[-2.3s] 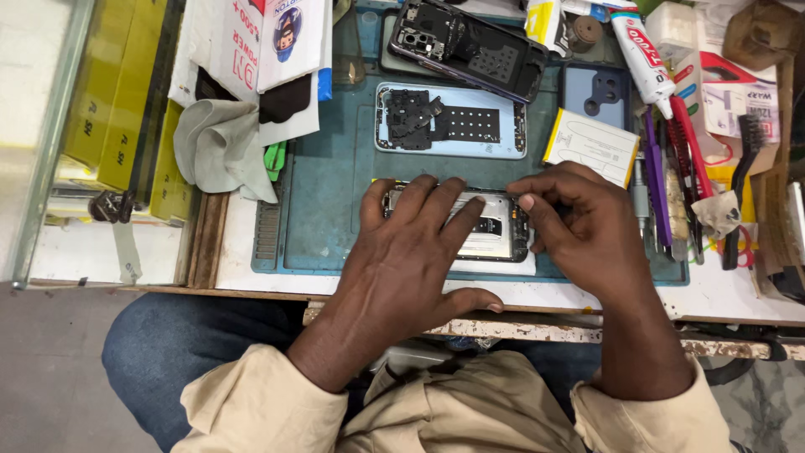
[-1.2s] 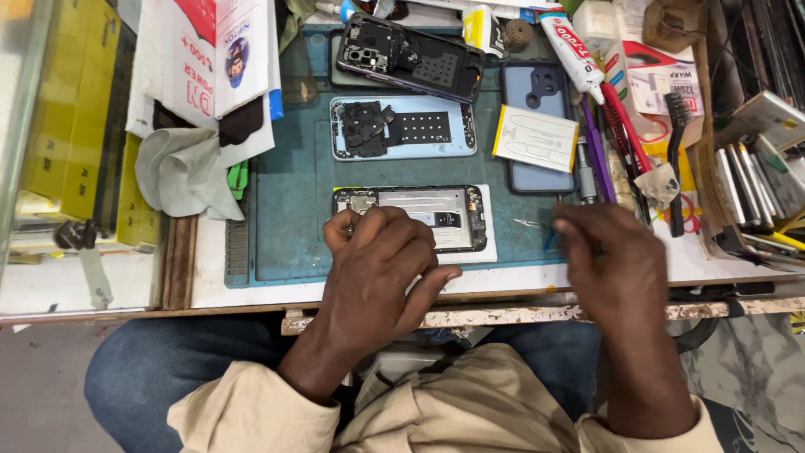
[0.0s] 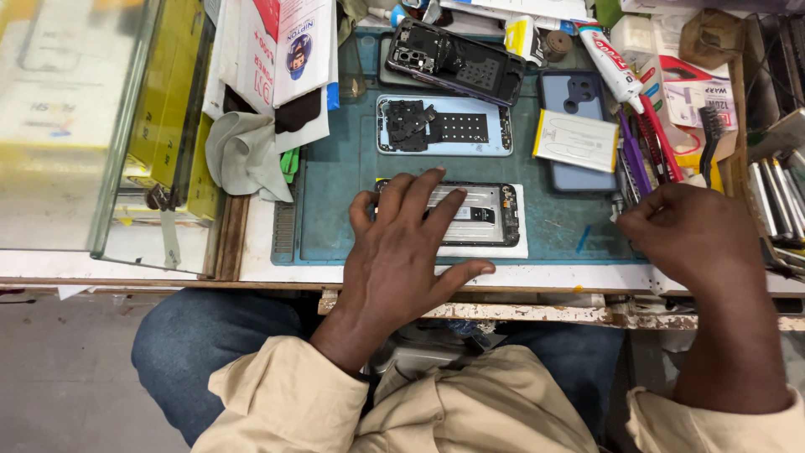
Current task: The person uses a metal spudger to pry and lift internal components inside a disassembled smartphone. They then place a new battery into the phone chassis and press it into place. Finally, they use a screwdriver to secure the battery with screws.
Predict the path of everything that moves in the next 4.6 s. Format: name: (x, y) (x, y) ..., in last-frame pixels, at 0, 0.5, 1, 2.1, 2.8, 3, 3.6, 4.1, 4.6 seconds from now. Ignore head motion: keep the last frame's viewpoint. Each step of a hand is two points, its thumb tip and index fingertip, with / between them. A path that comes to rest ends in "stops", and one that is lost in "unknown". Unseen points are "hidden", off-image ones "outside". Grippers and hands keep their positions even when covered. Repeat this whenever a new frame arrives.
metal spudger: hidden (737, 253) (589, 165) (586, 165) (583, 173) stops
left hand: (488, 268)/(453, 194) (497, 265)/(447, 196) (496, 270)/(450, 193) (486, 278)/(477, 203) (494, 285)/(472, 198) (496, 292)/(470, 199) stops
right hand: (624, 223)/(642, 220) (739, 232)/(736, 241) (522, 181)/(522, 174) (529, 168)/(527, 167) (522, 184)/(521, 182) stops

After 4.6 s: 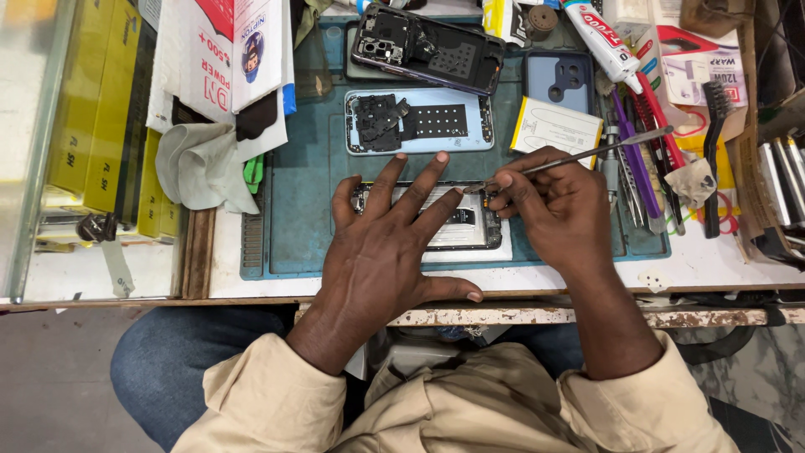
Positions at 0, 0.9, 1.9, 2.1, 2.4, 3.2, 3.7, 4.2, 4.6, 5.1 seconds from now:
left hand: (480, 302)/(453, 196) (480, 302)/(453, 195) (479, 302)/(452, 193) (480, 304)/(452, 192) (478, 304)/(451, 194) (482, 301)/(450, 194) (474, 233)/(451, 198) (427, 191)/(425, 183) (308, 163)/(300, 160) (294, 214)/(292, 191)

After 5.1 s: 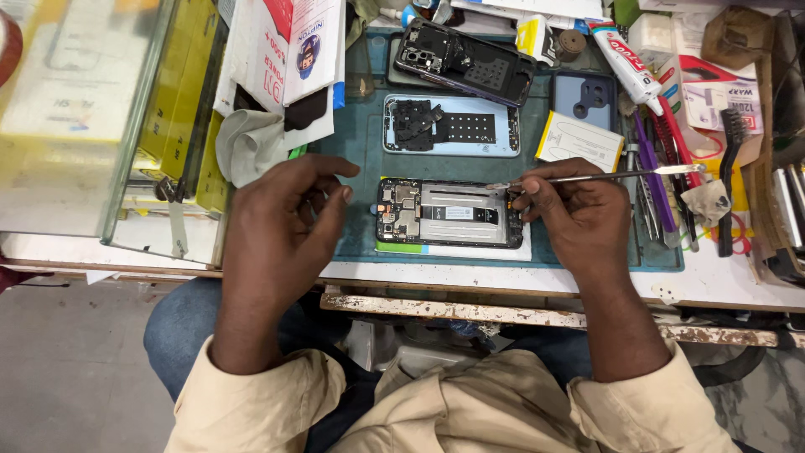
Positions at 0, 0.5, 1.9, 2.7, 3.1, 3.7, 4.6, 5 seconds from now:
thin clear plastic strip: (352, 185) (188, 158) hidden hidden hidden hidden hidden hidden
left hand: (343, 195)/(344, 173) (136, 191)/(127, 170) (485, 283)/(469, 200) (487, 285)/(465, 201) stops

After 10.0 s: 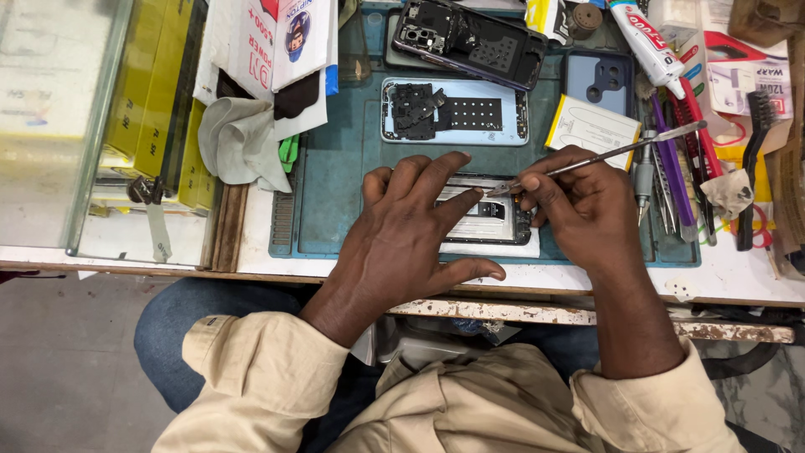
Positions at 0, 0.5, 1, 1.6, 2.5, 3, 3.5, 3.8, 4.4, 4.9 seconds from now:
metal spudger: (596, 159) (595, 158) (595, 161) (595, 160) (609, 161) (648, 167) (658, 196) (639, 202) (617, 197) (613, 195)
thin clear plastic strip: hidden hidden (485, 193) (472, 186) outside hidden hidden hidden hidden hidden
left hand: (501, 281)/(470, 198) (498, 247)/(472, 191) (479, 203)/(474, 195) (451, 193)/(453, 186) outside unknown
right hand: (529, 179)/(529, 178) (526, 178)/(527, 178) (526, 179)/(526, 178) (528, 177)/(530, 175) (540, 167)/(543, 170) (571, 152)/(576, 155) (561, 191)/(571, 188) (551, 204)/(562, 196) (535, 215)/(545, 207) (531, 215)/(544, 208)

